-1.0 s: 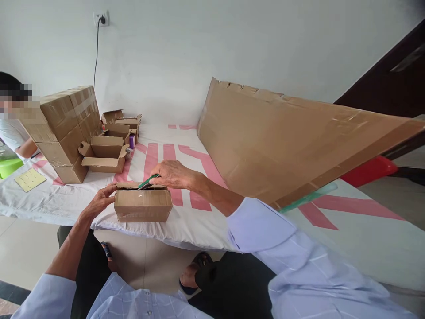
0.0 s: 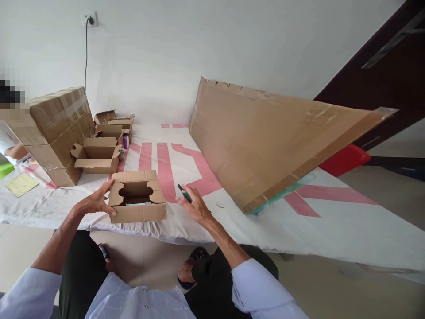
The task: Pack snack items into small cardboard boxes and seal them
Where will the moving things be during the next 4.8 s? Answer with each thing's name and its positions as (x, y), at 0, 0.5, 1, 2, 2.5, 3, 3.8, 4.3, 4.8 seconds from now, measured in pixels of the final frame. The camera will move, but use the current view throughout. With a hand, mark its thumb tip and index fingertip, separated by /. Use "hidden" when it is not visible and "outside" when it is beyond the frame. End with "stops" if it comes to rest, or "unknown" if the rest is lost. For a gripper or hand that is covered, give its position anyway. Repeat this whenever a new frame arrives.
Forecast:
green utility knife: (186, 194) (193, 201) stops
small cardboard box: (137, 198) (135, 196) (134, 190) (136, 197) (135, 193) (138, 193) (136, 198) stops
small green and white carton: hidden hidden hidden (134, 198) (134, 198) (130, 198) (116, 163) (125, 168) (127, 168)
left hand: (116, 212)/(118, 177) (116, 203)/(119, 180) (127, 191)/(120, 180) (124, 204)/(111, 184) (126, 201)/(112, 178) (129, 202)/(114, 181) (132, 182)/(130, 174) (133, 186)/(134, 171) (133, 185)/(133, 170)
right hand: (175, 198)/(177, 186) (151, 208)/(151, 175) (142, 192)/(146, 170) (163, 193)/(157, 185) unknown

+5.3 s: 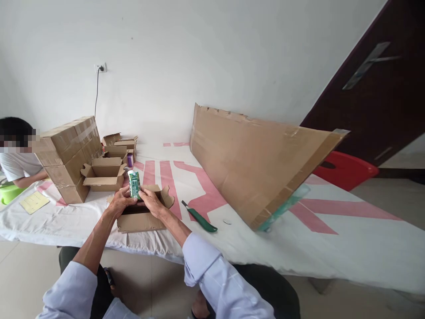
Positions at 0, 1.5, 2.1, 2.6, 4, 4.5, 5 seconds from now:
small cardboard box: (141, 213) (132, 216) (118, 228) (95, 225) (123, 201) (115, 204) (115, 204)
small green and white carton: (133, 184) (156, 159) (131, 189) (116, 191) hidden hidden (123, 177)
small open cardboard box: (105, 175) (105, 175) (105, 175) (105, 175) (105, 175) (105, 168) (108, 166)
left hand: (139, 201)/(139, 187) (123, 230)/(125, 233) (91, 238)/(103, 237) (77, 241)/(83, 241) (122, 224)/(116, 205) (112, 185)/(108, 179) (114, 178)/(114, 178)
right hand: (135, 191)/(130, 189) (160, 170)/(162, 159) (139, 199)/(136, 190) (125, 199)/(122, 197) unknown

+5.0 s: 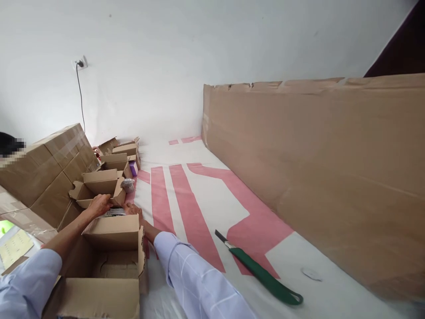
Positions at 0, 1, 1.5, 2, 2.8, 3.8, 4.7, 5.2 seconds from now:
small cardboard box: (103, 266) (103, 266) (103, 266) (103, 228) (97, 214) (91, 214) (93, 213) (94, 211)
small green and white carton: (117, 212) (117, 203) (119, 206) hidden hidden hidden hidden hidden
small open cardboard box: (100, 189) (103, 180) (96, 182) stops
left hand: (110, 204)/(110, 203) (112, 193)/(112, 192) (92, 302)/(107, 260) (96, 250)/(99, 253) (90, 228)/(95, 229) (111, 228)/(101, 226) (104, 219)/(99, 222) (105, 217)/(99, 221)
right hand: (117, 218)/(118, 208) (120, 208)/(123, 199) (126, 210)/(125, 203) (129, 208)/(125, 200) (123, 203)/(121, 203) (242, 270)/(239, 255) (260, 258)/(258, 251) (261, 259)/(259, 253)

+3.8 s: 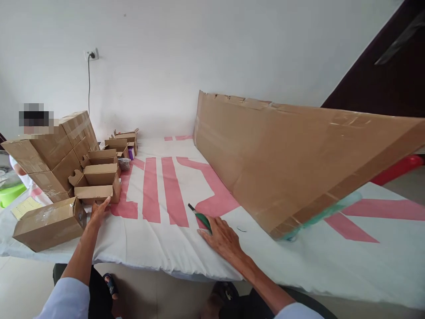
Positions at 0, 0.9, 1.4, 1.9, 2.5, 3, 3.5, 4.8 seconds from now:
small taped cardboard box: (50, 224) (50, 224) (50, 224) (50, 224) (50, 224) (50, 224) (53, 226) (128, 227)
left hand: (111, 196)/(103, 196) (106, 190)/(102, 192) (107, 188)/(101, 192) (110, 185)/(103, 190) (110, 199)/(106, 205) (118, 212)/(113, 208) (68, 206)/(65, 200) (143, 242)/(148, 207)
right hand: (203, 228)/(204, 219) (216, 219)/(217, 216) (217, 220)/(217, 218) (217, 221)/(218, 219) (220, 224)/(221, 223) (219, 222)/(219, 222) (219, 220)/(218, 218) (219, 217)/(217, 216)

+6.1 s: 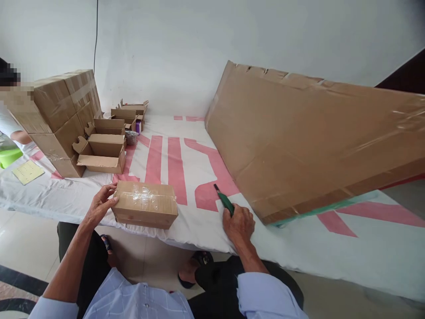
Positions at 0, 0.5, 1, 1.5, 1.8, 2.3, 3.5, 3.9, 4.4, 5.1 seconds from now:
green utility knife: (225, 201) (220, 192) (155, 187) (144, 187) (141, 187) (146, 184) (165, 184) (208, 199) (213, 197) (220, 207)
small taped cardboard box: (145, 205) (145, 204) (145, 207) (144, 207) (144, 206) (144, 205) (145, 202) (145, 201) (145, 198) (147, 194)
left hand: (120, 196)/(119, 190) (116, 187)/(122, 188) (121, 192)/(123, 193) (121, 191)/(123, 190) (120, 190)/(125, 188) (119, 189)/(123, 189) (127, 194)/(132, 181) (125, 194)/(128, 177) (122, 206)/(126, 173) (133, 210)/(125, 172)
right hand: (227, 209)/(229, 204) (228, 197)/(224, 204) (162, 186)/(163, 191) (153, 187)/(151, 190) (149, 185)/(147, 189) (154, 183)/(154, 190) (169, 182)/(175, 192) (216, 200)/(214, 205) (214, 207)/(215, 197) (168, 197)/(165, 179)

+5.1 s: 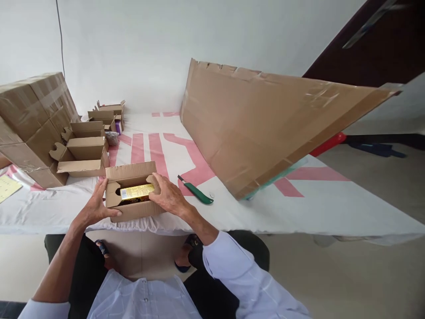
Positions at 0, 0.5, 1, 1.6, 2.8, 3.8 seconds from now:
small taped cardboard box: (133, 193) (136, 196) (135, 194) (135, 192) (134, 203) (134, 203)
yellow snack box: (137, 191) (137, 191) (137, 191) (136, 192) (137, 177) (127, 163)
left hand: (121, 212)/(109, 176) (120, 199)/(113, 177) (97, 193)/(98, 179) (108, 189)/(105, 189) unknown
right hand: (152, 193)/(148, 177) (167, 187)/(163, 174) (164, 185)/(157, 184) (152, 195)/(150, 190) (140, 161)/(141, 155) (133, 168)/(133, 164)

